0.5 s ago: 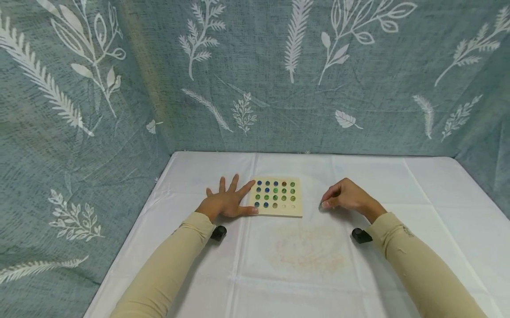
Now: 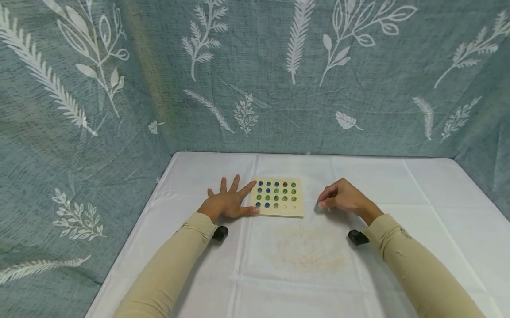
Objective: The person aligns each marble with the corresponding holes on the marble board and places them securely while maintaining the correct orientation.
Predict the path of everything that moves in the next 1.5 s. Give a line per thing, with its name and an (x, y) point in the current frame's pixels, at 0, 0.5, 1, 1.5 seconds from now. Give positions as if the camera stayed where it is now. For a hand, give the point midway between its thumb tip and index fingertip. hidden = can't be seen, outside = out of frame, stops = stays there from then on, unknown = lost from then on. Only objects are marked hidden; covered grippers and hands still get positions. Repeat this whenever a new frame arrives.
small glass marble: (318, 203) (308, 203) (300, 203) (295, 206)
right hand: (306, 202) (297, 202) (288, 202) (284, 205)

